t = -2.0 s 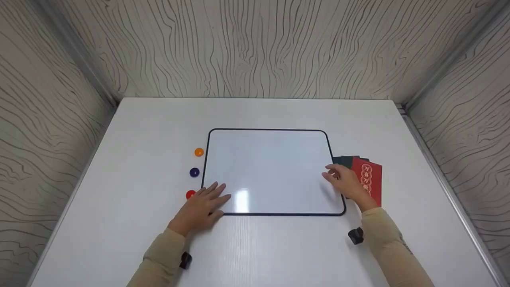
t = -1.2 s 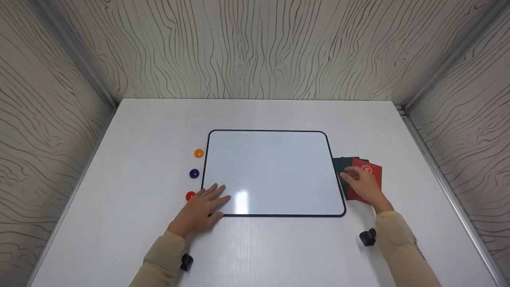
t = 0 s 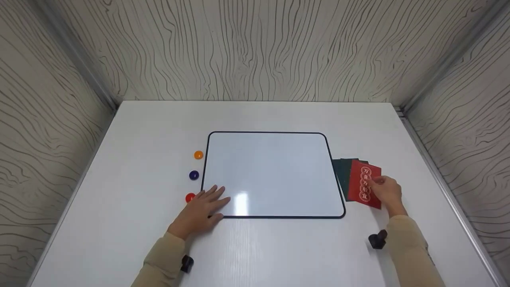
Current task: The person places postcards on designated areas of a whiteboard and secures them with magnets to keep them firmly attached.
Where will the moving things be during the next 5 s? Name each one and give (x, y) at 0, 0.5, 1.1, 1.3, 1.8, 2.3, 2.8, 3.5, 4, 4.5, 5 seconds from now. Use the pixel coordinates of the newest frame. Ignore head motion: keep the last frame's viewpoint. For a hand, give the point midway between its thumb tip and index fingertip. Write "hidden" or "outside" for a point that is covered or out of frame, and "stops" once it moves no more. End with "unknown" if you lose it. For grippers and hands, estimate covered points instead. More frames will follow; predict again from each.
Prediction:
red postcard with white characters: (365, 184) (365, 185) (365, 185) (365, 185) (365, 184) (366, 184) (366, 180) (364, 178) (355, 176) (343, 176) (336, 177)
right hand: (378, 187) (384, 193) (385, 195) (384, 194) (383, 193) (383, 193) (388, 186) (386, 183) (375, 181) (364, 181) (356, 181)

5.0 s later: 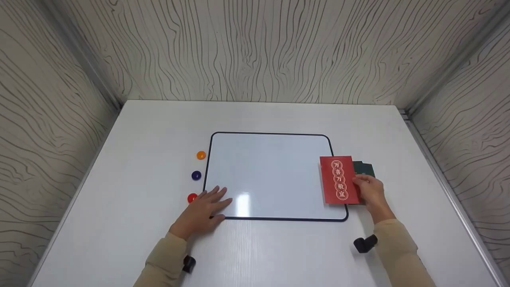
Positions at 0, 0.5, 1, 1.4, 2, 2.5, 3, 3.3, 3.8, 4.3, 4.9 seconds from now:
red postcard with white characters: (339, 180) (335, 183) (331, 186) (328, 187) (325, 189) stops
right hand: (360, 184) (356, 187) (351, 191) (347, 192) (343, 195) (341, 196) (341, 198) (341, 197) (341, 198) (338, 199) (333, 205)

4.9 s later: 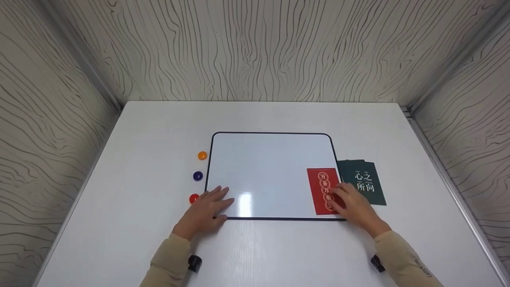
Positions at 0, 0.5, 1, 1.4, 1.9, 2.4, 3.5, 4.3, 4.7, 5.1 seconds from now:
left hand: (236, 214) (237, 213) (234, 208) (229, 203) (220, 199) (214, 198) (204, 202) (202, 206) (204, 204) (209, 200)
right hand: (335, 204) (331, 210) (327, 214) (326, 215) (325, 215) (325, 216) (325, 215) stops

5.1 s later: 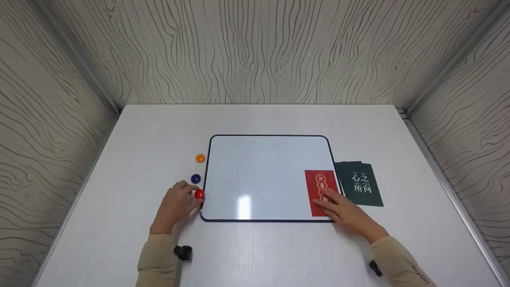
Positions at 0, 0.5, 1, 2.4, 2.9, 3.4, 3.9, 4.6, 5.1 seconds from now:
round red magnet: (199, 195) (208, 191) (219, 188) (241, 181) (250, 181) (258, 182) (267, 181) (274, 177) (286, 178)
left hand: (207, 202) (216, 198) (227, 195) (248, 189) (258, 189) (265, 190) (274, 188) (281, 185) (293, 185)

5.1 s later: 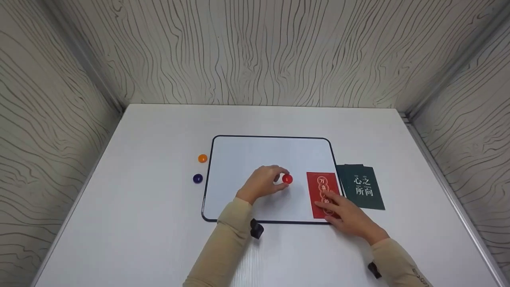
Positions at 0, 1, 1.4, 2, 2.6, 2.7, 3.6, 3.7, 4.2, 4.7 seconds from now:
round red magnet: (288, 179) (300, 181) (306, 179) (313, 180) (318, 179) stops
left hand: (294, 187) (307, 189) (314, 187) (322, 186) stops

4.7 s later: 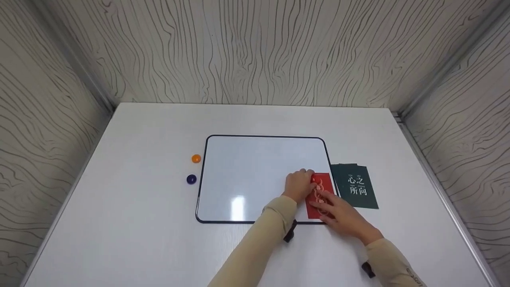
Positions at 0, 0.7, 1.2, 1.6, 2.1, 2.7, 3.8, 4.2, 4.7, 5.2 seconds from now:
left hand: (320, 185) (318, 185) (316, 189) (312, 193) (310, 200) (310, 208) (315, 220) (315, 219) (313, 216) (298, 212)
right hand: (321, 217) (321, 217) (321, 215) (323, 208) (326, 199) (325, 189) (324, 184) (324, 183) (326, 184) (327, 190)

